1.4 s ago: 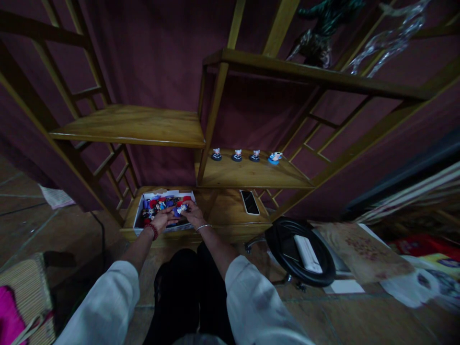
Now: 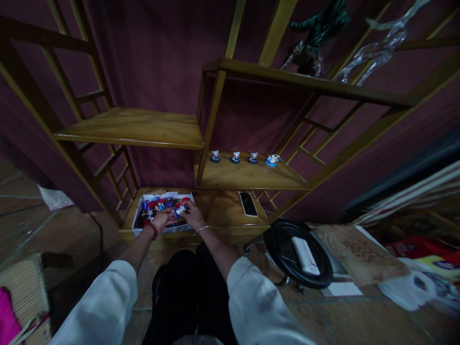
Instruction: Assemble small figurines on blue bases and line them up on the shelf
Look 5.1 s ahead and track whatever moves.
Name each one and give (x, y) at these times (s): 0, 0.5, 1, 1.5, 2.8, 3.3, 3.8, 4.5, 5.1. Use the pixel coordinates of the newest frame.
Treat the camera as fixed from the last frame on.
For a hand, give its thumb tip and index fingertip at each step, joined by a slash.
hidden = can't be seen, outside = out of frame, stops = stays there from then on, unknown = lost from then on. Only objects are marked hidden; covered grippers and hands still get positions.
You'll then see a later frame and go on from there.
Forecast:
small white figurine on a purple-blue base: (180, 210) (182, 209) (184, 213) (187, 214) (187, 221) (187, 221) (188, 220) (189, 222) (191, 223)
left hand: (176, 212)/(176, 209) (176, 211)/(175, 212) (179, 214)/(181, 214) (181, 216)/(182, 215) (181, 227)/(183, 222) (182, 227)/(182, 225) (183, 225)/(184, 219) (185, 227)/(185, 226) (188, 229)/(187, 227)
right hand: (182, 213)/(181, 207) (185, 213)/(181, 206) (188, 216)/(183, 209) (190, 218)/(186, 210) (191, 226)/(184, 219) stops

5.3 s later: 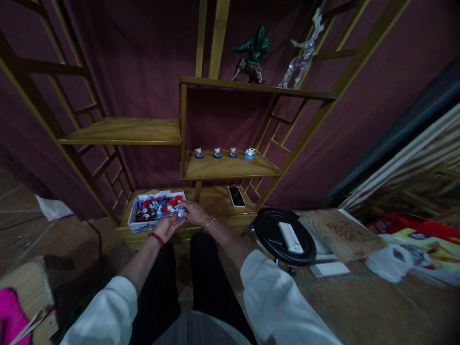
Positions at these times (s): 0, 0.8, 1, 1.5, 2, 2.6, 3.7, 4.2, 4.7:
small white figurine on a purple-blue base: (180, 212) (181, 208) (183, 208) (184, 208) (185, 208) (189, 207) (201, 204) (207, 201) (214, 192)
left hand: (178, 217)/(177, 214) (178, 212)/(179, 209) (180, 211)/(179, 209) (182, 212)/(182, 209) (183, 213)/(182, 210) (186, 212)/(187, 210) (199, 211)/(199, 207) (204, 208)/(204, 204) (210, 200)/(210, 196)
right hand: (183, 214)/(176, 209) (185, 211)/(181, 202) (186, 210)/(183, 203) (185, 210)/(185, 208) (187, 210)/(185, 205) (190, 211)/(188, 208) (202, 208)/(201, 206) (207, 204)/(206, 202) (214, 196)/(212, 190)

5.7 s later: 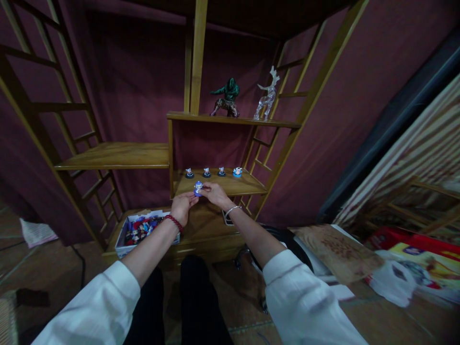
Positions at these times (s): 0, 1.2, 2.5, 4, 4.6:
small white figurine on a purple-blue base: (198, 189) (191, 178) stops
left hand: (194, 200)/(195, 194) (193, 189)/(194, 185) stops
right hand: (198, 192)/(197, 189) (191, 182)/(191, 179) stops

